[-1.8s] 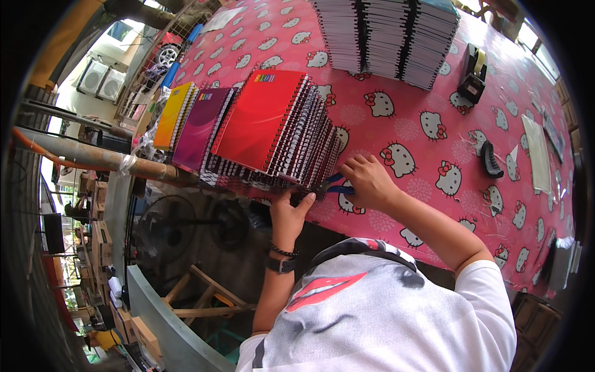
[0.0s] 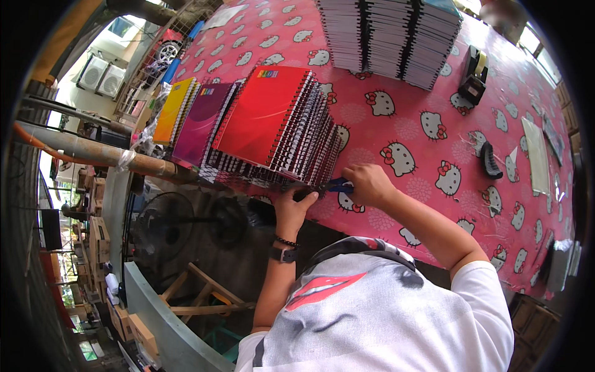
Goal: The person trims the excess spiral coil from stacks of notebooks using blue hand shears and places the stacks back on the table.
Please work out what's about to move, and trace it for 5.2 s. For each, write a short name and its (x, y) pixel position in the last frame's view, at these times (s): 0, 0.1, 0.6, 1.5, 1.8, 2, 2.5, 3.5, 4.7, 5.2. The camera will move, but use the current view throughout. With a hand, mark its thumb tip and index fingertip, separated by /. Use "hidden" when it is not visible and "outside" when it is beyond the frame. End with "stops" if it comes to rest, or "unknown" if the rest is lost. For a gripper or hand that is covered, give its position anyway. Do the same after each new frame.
blue hand shears: (336, 186) (336, 186) (340, 186) (343, 183) (339, 187) (344, 183) (341, 186) (345, 183) (405, 168) (350, 170)
left hand: (313, 194)/(306, 189) (315, 194)/(308, 190) (317, 193)/(308, 188) (315, 192)/(313, 192) (322, 194)/(314, 191) (322, 196)/(316, 195) (322, 194)/(318, 194) (327, 193)/(318, 191) (233, 216)/(225, 218) (272, 102)/(238, 68)
right hand: (351, 194)/(347, 177) (353, 197)/(349, 179) (357, 197)/(354, 180) (359, 190)/(354, 175) (354, 193)/(351, 180) (361, 189)/(357, 176) (359, 188)/(354, 178) (362, 185)/(357, 173) (398, 179)/(403, 166) (349, 195)/(344, 159)

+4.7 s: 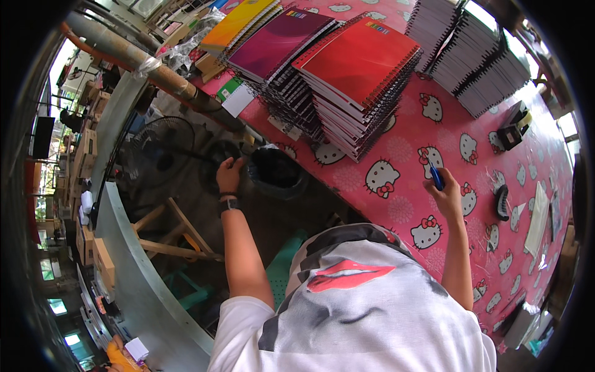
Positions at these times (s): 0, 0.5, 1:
blue hand shears: (435, 176) (407, 153) (378, 140)
left hand: (242, 159)/(231, 158) (395, 52)/(365, 6) (386, 73)/(355, 24)
right hand: (426, 182)/(433, 173) (399, 176)/(404, 141) (378, 160)/(386, 125)

